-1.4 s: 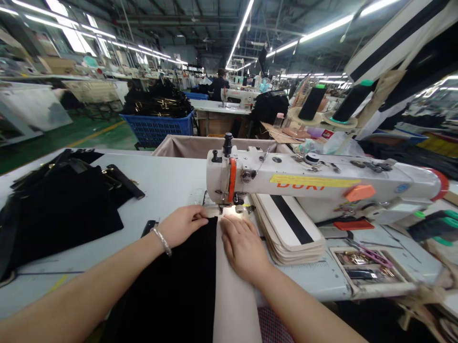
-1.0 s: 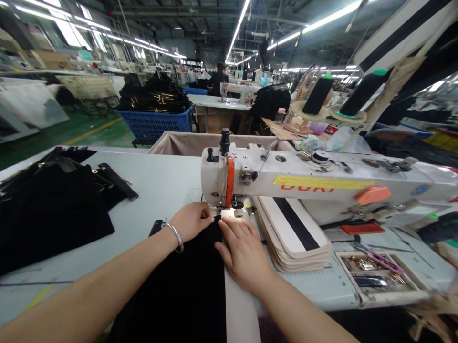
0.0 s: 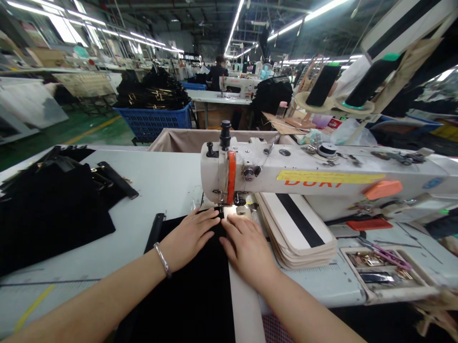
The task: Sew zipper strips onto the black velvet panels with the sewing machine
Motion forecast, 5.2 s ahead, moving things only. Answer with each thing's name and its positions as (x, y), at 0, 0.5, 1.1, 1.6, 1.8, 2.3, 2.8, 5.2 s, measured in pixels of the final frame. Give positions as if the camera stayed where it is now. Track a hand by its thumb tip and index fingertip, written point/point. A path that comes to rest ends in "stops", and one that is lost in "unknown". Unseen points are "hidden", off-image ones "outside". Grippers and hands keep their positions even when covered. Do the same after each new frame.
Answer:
black velvet panel with zipper strip: (185, 289) (182, 289) (185, 280) (181, 271) (183, 254) (187, 229) (188, 212) hidden
beige rounded panel: (243, 295) (240, 285) (243, 286) (240, 281) (238, 267) (236, 239) (234, 222) hidden
left hand: (212, 235)/(221, 224) (208, 279)/(224, 258) outside (209, 296)/(232, 276) (209, 278)/(230, 261) (202, 290)/(224, 287) (206, 258)/(223, 256) (199, 217)/(202, 201)
right hand: (224, 240)/(221, 224) (227, 272)/(223, 255) outside/(227, 332) outside/(225, 331) (231, 331)/(222, 310) (230, 296)/(222, 280) (232, 268)/(222, 254) (286, 240)/(282, 223)

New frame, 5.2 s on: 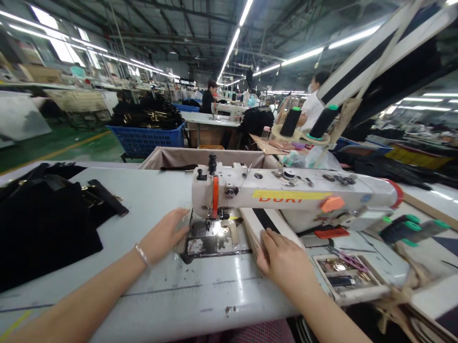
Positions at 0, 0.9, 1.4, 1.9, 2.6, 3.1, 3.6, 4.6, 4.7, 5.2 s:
black velvet panel with zipper strip: (43, 233) (43, 233) (43, 233) (43, 233) (43, 233) (43, 233) (43, 233) (131, 289) (132, 286) (126, 304)
beige rounded panel: (272, 229) (268, 228) (268, 230) (249, 255) (209, 306) (207, 298) (206, 291) (211, 305) (208, 303) (211, 300)
left hand: (189, 231)/(192, 216) (187, 260)/(193, 245) (188, 259)/(193, 246) (181, 259)/(189, 246) (207, 265)/(216, 250) (206, 247)/(215, 237) (117, 259)/(143, 232) (159, 241)/(164, 232) (170, 223)/(165, 218) (166, 225)/(170, 225)
right hand: (265, 249)/(263, 234) (260, 236)/(270, 223) (247, 223)/(263, 211) unknown

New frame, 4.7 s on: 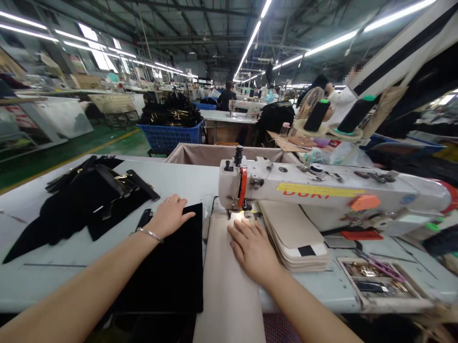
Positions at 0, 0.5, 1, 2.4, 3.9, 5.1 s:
black velvet panel with zipper strip: (163, 262) (164, 273) (195, 277) (197, 274) (200, 238) (205, 195)
beige rounded panel: (230, 284) (233, 283) (245, 282) (246, 274) (242, 249) (238, 218)
left hand: (194, 211)/(189, 206) (194, 211)/(196, 211) (224, 218)/(222, 219) (219, 266)/(230, 252) (218, 284)/(234, 278) (220, 227)/(228, 226)
right hand: (235, 241)/(229, 228) (235, 241)/(230, 226) (230, 244)/(231, 222) (233, 270)/(231, 250) (237, 296)/(230, 282) (232, 241)/(230, 227)

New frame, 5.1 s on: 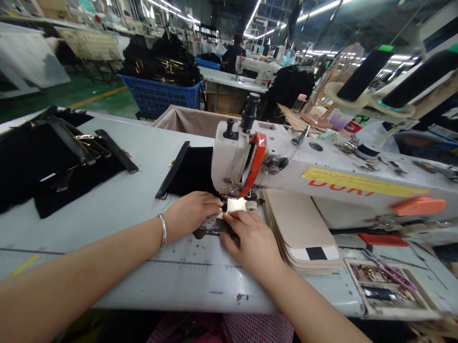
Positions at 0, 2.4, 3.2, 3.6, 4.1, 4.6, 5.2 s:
beige rounded panel: (299, 225) (226, 294) (221, 271) (221, 268) (215, 264) (218, 257) (219, 260)
bunch of black velvet panels: (32, 157) (32, 157) (32, 157) (32, 157) (32, 157) outside (34, 165)
left hand: (212, 214)/(221, 214) (217, 263)/(237, 243) (218, 224)/(229, 215) (218, 221)/(228, 211) (84, 168)/(88, 157) (52, 180)/(43, 170) (117, 159)/(96, 142)

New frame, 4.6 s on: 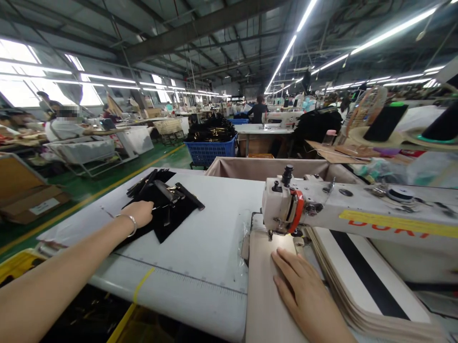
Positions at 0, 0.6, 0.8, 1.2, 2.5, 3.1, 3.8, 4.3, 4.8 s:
beige rounded panel: (273, 295) (275, 299) (273, 299) (279, 314) (304, 328) (304, 329) (299, 307) (302, 321) (298, 309)
black velvet panel with zipper strip: hidden (153, 214) (159, 208) (159, 224) (245, 303) (249, 304) (246, 293) (245, 298) (243, 284)
bunch of black velvet panels: (140, 212) (157, 207) (166, 208) stops
left hand: (162, 216)/(157, 210) (193, 201)/(183, 190) (185, 216)/(184, 199) (195, 218)/(197, 217) (265, 239)/(262, 240) (268, 253)/(273, 247) outside/(284, 318) outside (269, 321)/(290, 298)
right hand: (279, 280)/(274, 257) (280, 279)/(274, 256) (281, 279)/(275, 256) (280, 268)/(272, 249) (278, 266)/(274, 245) (277, 268)/(273, 248) (288, 332)/(284, 301) outside outside

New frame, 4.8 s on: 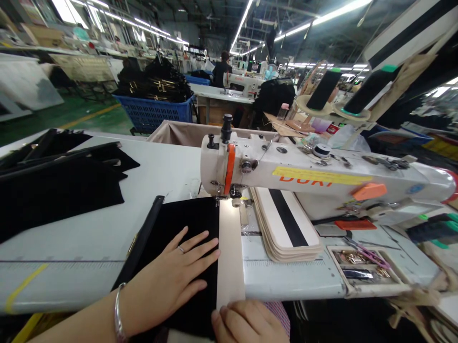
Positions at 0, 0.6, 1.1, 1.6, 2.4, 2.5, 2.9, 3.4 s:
beige rounded panel: (230, 262) (228, 235) (227, 218) (227, 207) (227, 203) (226, 204) hidden hidden
black velvet panel with zipper strip: (175, 255) (182, 222) (185, 203) (186, 184) (186, 173) (186, 174) (184, 171) hidden
left hand: (202, 280)/(224, 255) (195, 277)/(216, 277) (199, 248)/(214, 249) (203, 221)/(214, 222) (205, 203)/(215, 208) (205, 204)/(215, 209) (209, 202)/(214, 200) (199, 202)/(203, 192)
right hand: (227, 306)/(215, 313) (220, 285)/(214, 272) (223, 260)/(215, 247) (220, 236)/(216, 223) (220, 225)/(220, 209) (219, 225)/(219, 210) (259, 239)/(260, 217) (278, 238)/(281, 219)

